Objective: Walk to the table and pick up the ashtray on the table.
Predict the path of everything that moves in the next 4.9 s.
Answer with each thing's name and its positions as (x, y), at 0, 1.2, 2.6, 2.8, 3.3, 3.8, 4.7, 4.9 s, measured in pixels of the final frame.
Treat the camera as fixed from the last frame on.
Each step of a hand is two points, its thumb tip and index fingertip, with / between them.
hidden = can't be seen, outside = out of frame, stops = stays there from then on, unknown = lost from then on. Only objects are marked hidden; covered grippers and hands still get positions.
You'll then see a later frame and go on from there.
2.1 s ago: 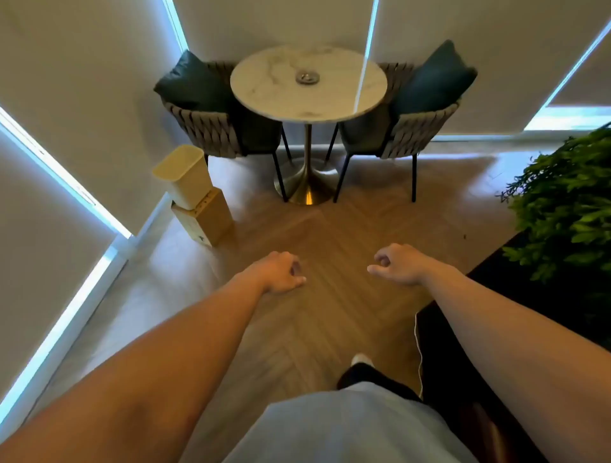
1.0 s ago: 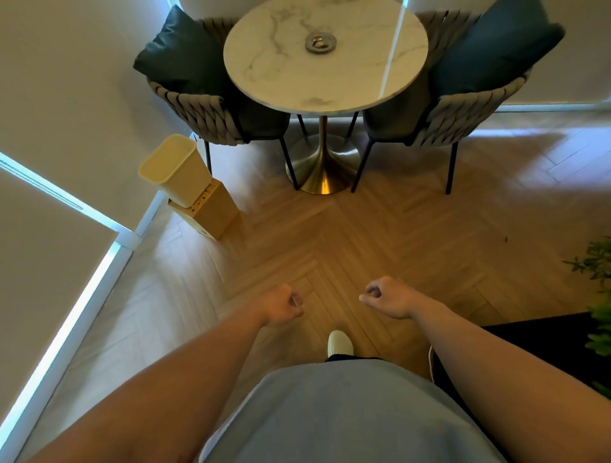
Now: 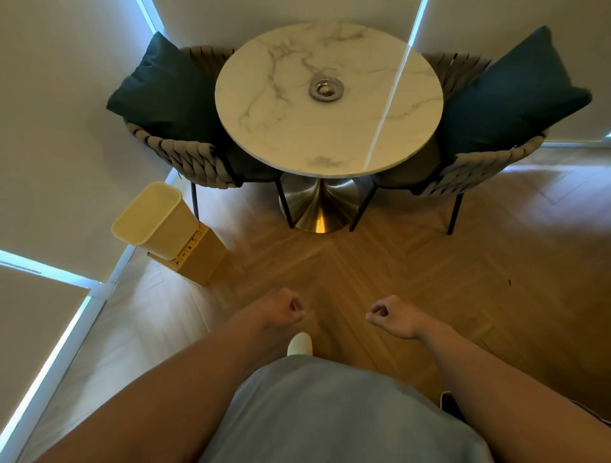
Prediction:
left hand: (304, 312)/(303, 309) (322, 199)/(320, 201) (319, 131)/(316, 135) (312, 122)/(310, 127) (312, 107)/(310, 111) (315, 102)/(310, 100) (320, 99)/(315, 83) (322, 97)/(317, 81)
right hand: (365, 314)/(371, 311) (362, 199)/(365, 202) (354, 126)/(359, 135) (344, 118)/(350, 126) (341, 101)/(347, 109) (343, 87)/(347, 94) (333, 96)/(337, 81) (332, 96)/(336, 79)

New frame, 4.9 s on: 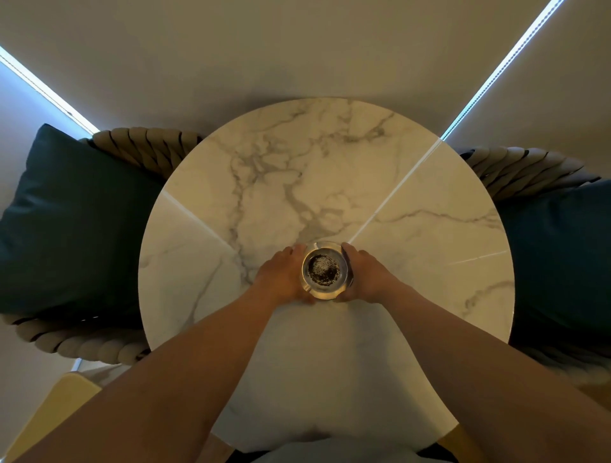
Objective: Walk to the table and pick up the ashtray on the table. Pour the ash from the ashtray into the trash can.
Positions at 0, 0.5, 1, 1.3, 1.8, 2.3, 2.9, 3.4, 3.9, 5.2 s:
round metal ashtray: (325, 270) (327, 280) (332, 315) (326, 335) (315, 328) (307, 340) (318, 385) outside outside outside
left hand: (317, 303)/(309, 251) (324, 321)/(314, 260) (325, 366)/(314, 286) (327, 389)/(312, 305) (317, 386)/(299, 298) (298, 394)/(293, 306) (320, 445)/(295, 347) outside/(303, 453) outside outside
right hand: (333, 303)/(341, 245) (338, 320)/(347, 247) (345, 361)/(348, 284) (342, 379)/(345, 296) (321, 375)/(335, 290) (312, 384)/(334, 302) (329, 436)/(337, 338) outside/(337, 417) outside outside

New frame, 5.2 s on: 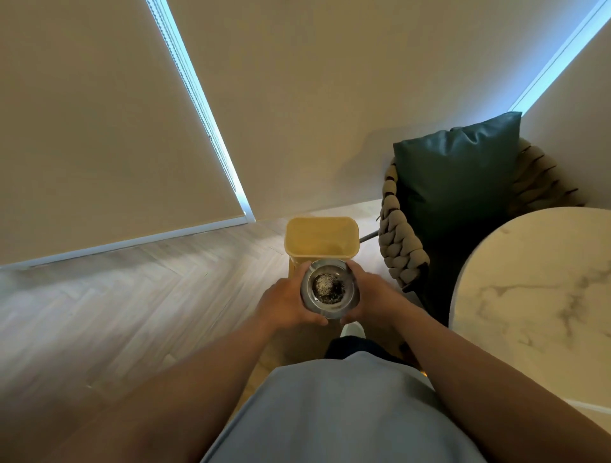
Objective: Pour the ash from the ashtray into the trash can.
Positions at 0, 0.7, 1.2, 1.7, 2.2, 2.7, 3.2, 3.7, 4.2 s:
round metal ashtray: (329, 288) (345, 225) (325, 230) (323, 231) (324, 233) (330, 234) (332, 234) stops
left hand: (332, 321)/(316, 261) (352, 249)/(332, 206) (325, 249)/(317, 212) (324, 246)/(316, 215) (322, 249)/(317, 217) (308, 247)/(304, 214) (305, 255)/(298, 210) stops
right hand: (335, 320)/(339, 263) (355, 250)/(352, 205) (332, 250)/(336, 214) (329, 239)/(334, 219) (340, 233)/(339, 234) (345, 233)/(345, 233) (345, 236)/(347, 234) (345, 238)/(342, 231) (344, 236)/(344, 237)

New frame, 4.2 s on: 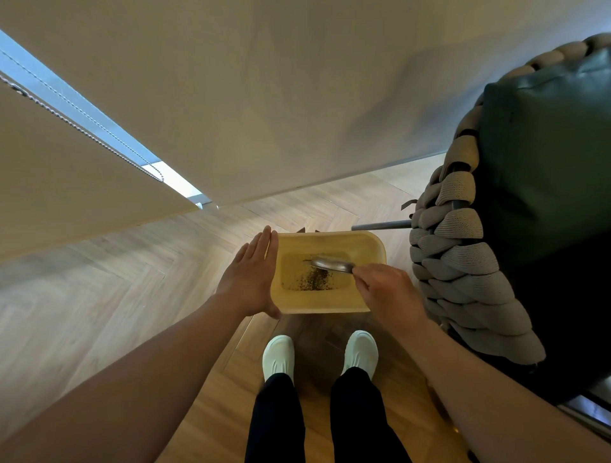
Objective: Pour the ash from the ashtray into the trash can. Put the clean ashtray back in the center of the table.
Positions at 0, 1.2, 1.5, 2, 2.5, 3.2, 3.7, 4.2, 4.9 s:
round metal ashtray: (332, 264) (339, 267) (336, 269) (335, 275) (330, 272) (324, 296) (305, 399) outside outside
left hand: (289, 315)/(274, 228) (309, 307)/(284, 234) (314, 307)/(304, 239) (330, 307)/(314, 249) (329, 305)/(315, 243) (327, 350)/(302, 257) outside/(257, 339) outside/(254, 446) outside
right hand: (359, 279)/(359, 280) (367, 273)/(364, 271) (365, 274)/(363, 272) (361, 282)/(360, 260) (336, 310)/(348, 235) (334, 344)/(356, 244) outside/(353, 313) outside/(341, 438) outside

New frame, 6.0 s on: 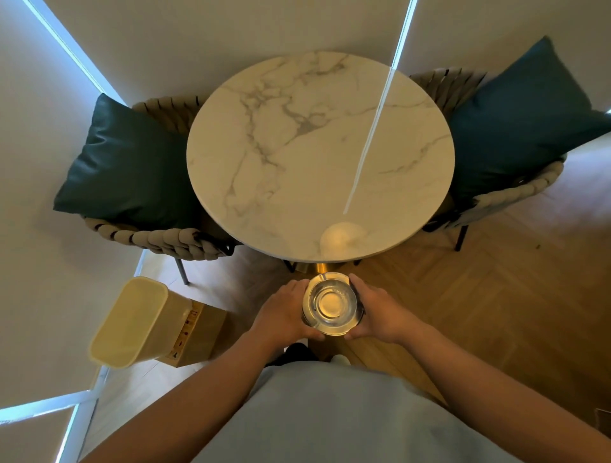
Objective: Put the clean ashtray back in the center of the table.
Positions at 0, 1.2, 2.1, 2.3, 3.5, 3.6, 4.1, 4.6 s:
round metal ashtray: (331, 304) (341, 178) (319, 147) (318, 149) (320, 145) stops
left hand: (328, 335)/(318, 284) (339, 202)/(324, 166) (315, 164)/(304, 142) (315, 167)/(301, 144) (325, 161)/(300, 150) stops
right hand: (342, 339)/(341, 279) (352, 203)/(353, 157) (327, 166)/(332, 135) (327, 168)/(330, 137) (332, 162)/(336, 135) (332, 161)/(336, 136) stops

